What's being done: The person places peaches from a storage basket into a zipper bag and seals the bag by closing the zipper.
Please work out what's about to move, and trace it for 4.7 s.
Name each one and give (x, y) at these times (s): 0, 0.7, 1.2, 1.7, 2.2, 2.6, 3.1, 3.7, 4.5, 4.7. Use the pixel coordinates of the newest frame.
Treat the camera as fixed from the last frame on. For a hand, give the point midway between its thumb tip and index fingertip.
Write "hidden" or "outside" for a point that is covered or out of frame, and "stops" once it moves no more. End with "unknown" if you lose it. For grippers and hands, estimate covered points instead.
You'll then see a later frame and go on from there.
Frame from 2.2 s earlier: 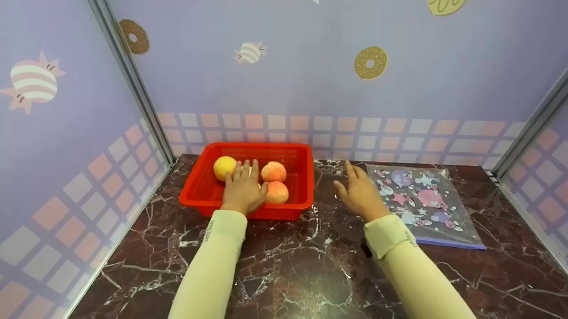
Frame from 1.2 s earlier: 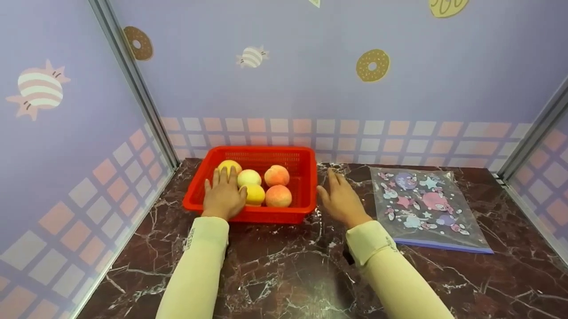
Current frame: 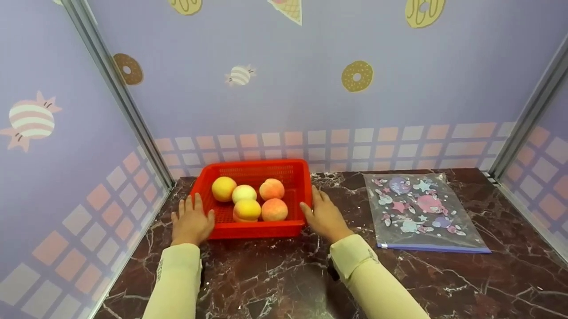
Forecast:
red plastic basket: (248, 198) (248, 198) (249, 198) (248, 198) (252, 198) (256, 199) (262, 200) (269, 200) (278, 201) (280, 201)
left hand: (201, 197) (196, 202) (193, 205) (192, 205) (196, 206) (199, 206) (206, 207) (214, 207) (223, 207) (226, 208)
right hand: (304, 190) (301, 195) (304, 196) (304, 197) (307, 197) (311, 199) (318, 199) (327, 200) (337, 201) (340, 201)

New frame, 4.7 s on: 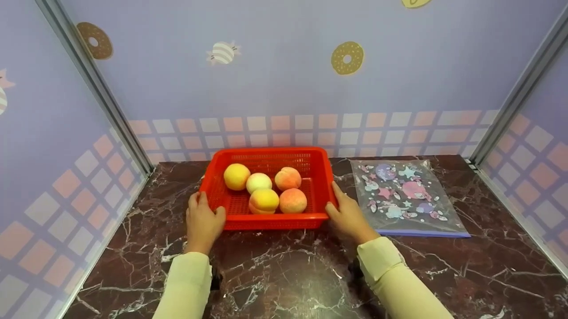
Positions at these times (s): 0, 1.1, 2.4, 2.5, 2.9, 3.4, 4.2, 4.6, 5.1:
red plastic basket: (266, 188) (270, 187) (278, 188) stops
left hand: (209, 195) (211, 195) (220, 196) stops
right hand: (327, 188) (329, 188) (339, 189) (339, 189) (340, 190) (338, 190) (347, 188) (355, 188) (371, 191)

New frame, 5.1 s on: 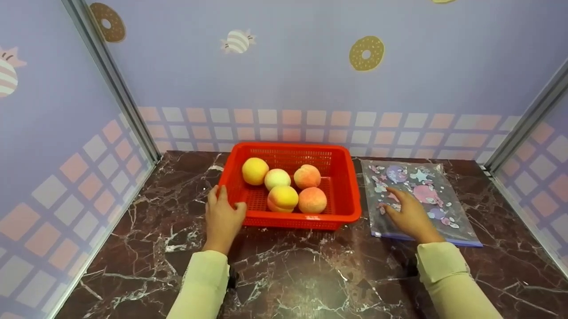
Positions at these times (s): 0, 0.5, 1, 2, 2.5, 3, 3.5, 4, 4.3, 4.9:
clear zipper bag with cartoon print: (415, 199) (415, 199) (415, 199) (415, 199) (417, 201) (420, 203) (424, 206) stops
right hand: (382, 193) (393, 197) (399, 200) (404, 214) (403, 215) (401, 217) (400, 219) (398, 218) (401, 216) (408, 208)

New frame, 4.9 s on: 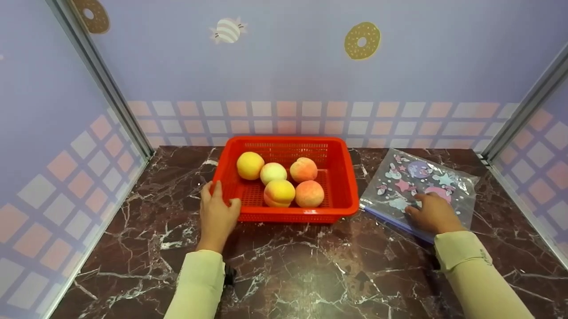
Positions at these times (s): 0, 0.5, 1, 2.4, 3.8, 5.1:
right hand: (405, 199) (405, 205) (404, 205) (403, 207) (400, 211) (397, 212)

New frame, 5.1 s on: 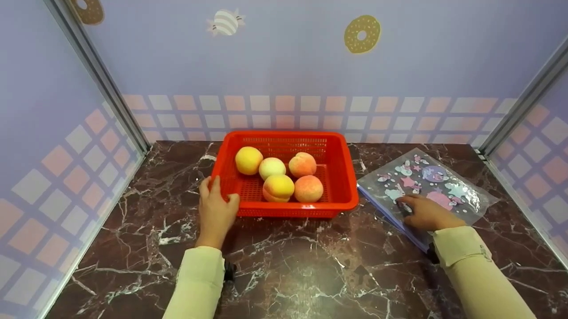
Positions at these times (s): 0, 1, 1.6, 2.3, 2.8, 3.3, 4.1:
right hand: (396, 207) (395, 206) (393, 205) (390, 203) (387, 203) stops

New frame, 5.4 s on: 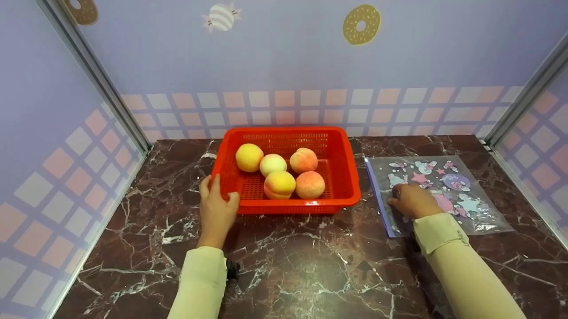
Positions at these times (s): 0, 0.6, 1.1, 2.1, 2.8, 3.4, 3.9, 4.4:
right hand: (388, 195) (383, 188) (375, 194) (377, 197) (380, 196) (380, 192) (380, 189) (382, 187)

